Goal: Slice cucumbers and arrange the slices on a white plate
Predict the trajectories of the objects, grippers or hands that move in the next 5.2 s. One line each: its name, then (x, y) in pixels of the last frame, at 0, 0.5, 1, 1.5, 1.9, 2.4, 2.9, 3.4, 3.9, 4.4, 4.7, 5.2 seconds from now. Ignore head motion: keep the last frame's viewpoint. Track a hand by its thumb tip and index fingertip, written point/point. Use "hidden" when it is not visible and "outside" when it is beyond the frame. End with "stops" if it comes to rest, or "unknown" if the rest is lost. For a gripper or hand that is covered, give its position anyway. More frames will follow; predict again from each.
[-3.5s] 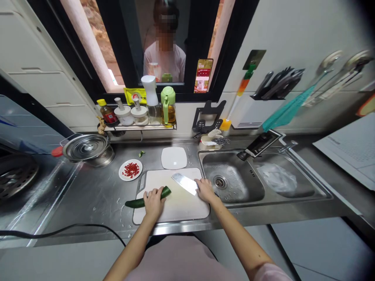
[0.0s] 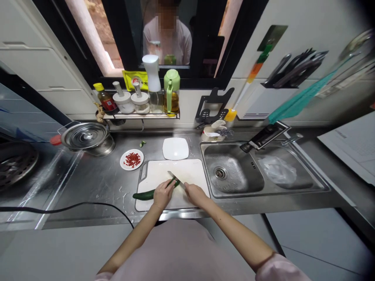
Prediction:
black-handled kitchen knife: (180, 183) (181, 183) (181, 184) (180, 183) (179, 183) (179, 183) (179, 182) (188, 183) (192, 184) (191, 183) (192, 182) (193, 181)
round cucumber slice: hidden hidden hidden hidden hidden hidden hidden (181, 180) (178, 180) (161, 166) (155, 166) (154, 165)
left hand: (172, 187)/(175, 181) (172, 187)/(175, 181) (172, 187)/(175, 180) (172, 186)/(175, 180) (172, 186)/(175, 180) (172, 186)/(175, 180) (173, 187)/(175, 180) (166, 179)/(164, 170) (180, 182)/(179, 177) (159, 165)/(159, 164) (152, 165)/(152, 164) (151, 164)/(150, 163)
right hand: (188, 190)/(185, 188) (189, 191)/(184, 188) (189, 191)/(184, 189) (188, 190)/(183, 188) (187, 190)/(183, 188) (186, 190)/(182, 187) (185, 188)/(182, 186) (193, 186)/(188, 183) (192, 185)/(188, 181) (196, 185)/(191, 181) (197, 184)/(193, 181) (198, 184)/(194, 180)

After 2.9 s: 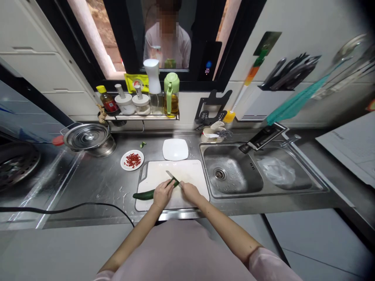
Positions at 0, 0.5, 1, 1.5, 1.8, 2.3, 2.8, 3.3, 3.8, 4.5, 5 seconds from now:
black-handled kitchen knife: (179, 182) (188, 183) (191, 184) (190, 183) (192, 182) (193, 181) (193, 181) (192, 180) (185, 182) (181, 184) (180, 183)
round cucumber slice: hidden (181, 180) (178, 180) (161, 166) (155, 166) stops
left hand: (172, 186)/(175, 181) (166, 179)/(164, 171) (180, 182)/(179, 177) (159, 165)/(159, 165) (152, 165)/(152, 164) (151, 165)/(150, 163) (150, 163)/(150, 163) (176, 191)/(176, 188) (170, 185)/(173, 179) (173, 186)/(175, 182) (173, 186)/(175, 182)
right hand: (185, 188)/(181, 186) (192, 186)/(188, 183) (191, 185)/(187, 181) (195, 185)/(191, 181) (196, 184)/(193, 181) (197, 184)/(194, 180) (198, 185)/(195, 180) (192, 181)/(191, 181) (189, 186)/(188, 186) (187, 190)/(185, 190) (186, 189)/(184, 188)

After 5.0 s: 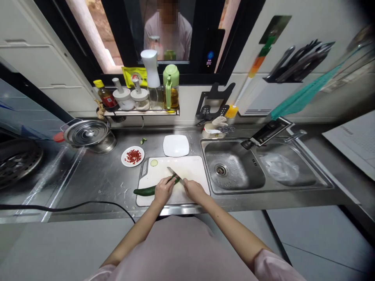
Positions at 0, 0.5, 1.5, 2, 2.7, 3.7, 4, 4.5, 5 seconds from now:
black-handled kitchen knife: (180, 180) (180, 178) (180, 180) (180, 180) (180, 180) (188, 178) (190, 179) stops
round cucumber slice: hidden hidden hidden hidden hidden (182, 176) (179, 177) (179, 182) (159, 166)
left hand: (173, 182)/(176, 178) (173, 182)/(176, 178) (173, 182)/(176, 177) (173, 182)/(176, 178) (173, 182)/(176, 178) (165, 176)/(165, 169) (172, 174)/(172, 169) (178, 179)/(179, 177) (157, 165)/(157, 166)
right hand: (186, 185)/(184, 184) (187, 186)/(184, 184) (188, 187)/(184, 185) (188, 188)/(184, 185) (187, 187)/(182, 185) (193, 182)/(189, 178) (195, 182)/(189, 175) (195, 185)/(188, 179) (200, 184)/(193, 178)

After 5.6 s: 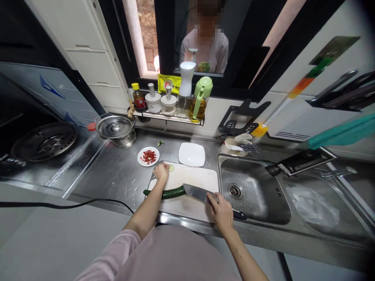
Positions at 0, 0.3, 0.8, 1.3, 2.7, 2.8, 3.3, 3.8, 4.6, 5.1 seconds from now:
long green cucumber: (167, 194) (167, 194) (167, 194) (164, 196) (161, 198) stops
black-handled kitchen knife: (206, 197) (206, 195) (208, 194) (211, 195) (191, 195) (192, 196) (190, 193) stops
left hand: (168, 166)/(167, 167) (168, 166)/(167, 167) (161, 161)/(160, 160) (183, 195)/(183, 187) stops
right hand: (214, 202)/(208, 193) (213, 202)/(207, 192) (213, 202)/(208, 192) (209, 195)/(207, 197) (195, 201)/(194, 200) (196, 201)/(194, 200) (194, 201)/(192, 200) stops

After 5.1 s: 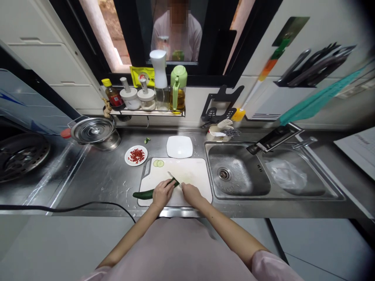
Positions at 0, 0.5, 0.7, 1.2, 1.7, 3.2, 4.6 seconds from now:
black-handled kitchen knife: (180, 183) (180, 184) (180, 183) (184, 182) (190, 185) (213, 189) (181, 184)
small thin cucumber slice: hidden hidden hidden hidden (181, 179) hidden (200, 161)
left hand: (173, 186)/(175, 181) (172, 186)/(175, 181) (172, 186)/(175, 181) (169, 182)/(168, 175) (179, 181)/(178, 175) (201, 160)/(201, 157) (172, 185)/(175, 181)
right hand: (187, 190)/(183, 188) (186, 189)/(182, 188) (185, 189)/(181, 187) (189, 186)/(186, 182) (195, 187)/(190, 181) (217, 193)/(215, 190) (187, 190)/(184, 190)

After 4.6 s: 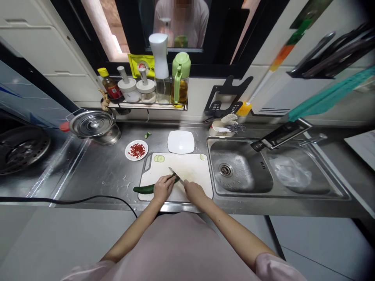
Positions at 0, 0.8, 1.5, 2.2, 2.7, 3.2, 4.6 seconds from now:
black-handled kitchen knife: (182, 180) (181, 180) (181, 180) (180, 180) (179, 180) (182, 178) (196, 178)
round cucumber slice: hidden hidden hidden hidden hidden (179, 175) (165, 158)
left hand: (173, 181)/(176, 177) (173, 181)/(176, 177) (173, 181)/(176, 177) (173, 181)/(176, 176) (173, 180)/(176, 176) (173, 179)/(174, 175) (162, 157)/(161, 157)
right hand: (188, 187)/(185, 186) (188, 187)/(184, 186) (188, 187)/(184, 185) (187, 186)/(183, 185) (185, 185)/(182, 183) (187, 182)/(186, 181) (202, 181)/(196, 175)

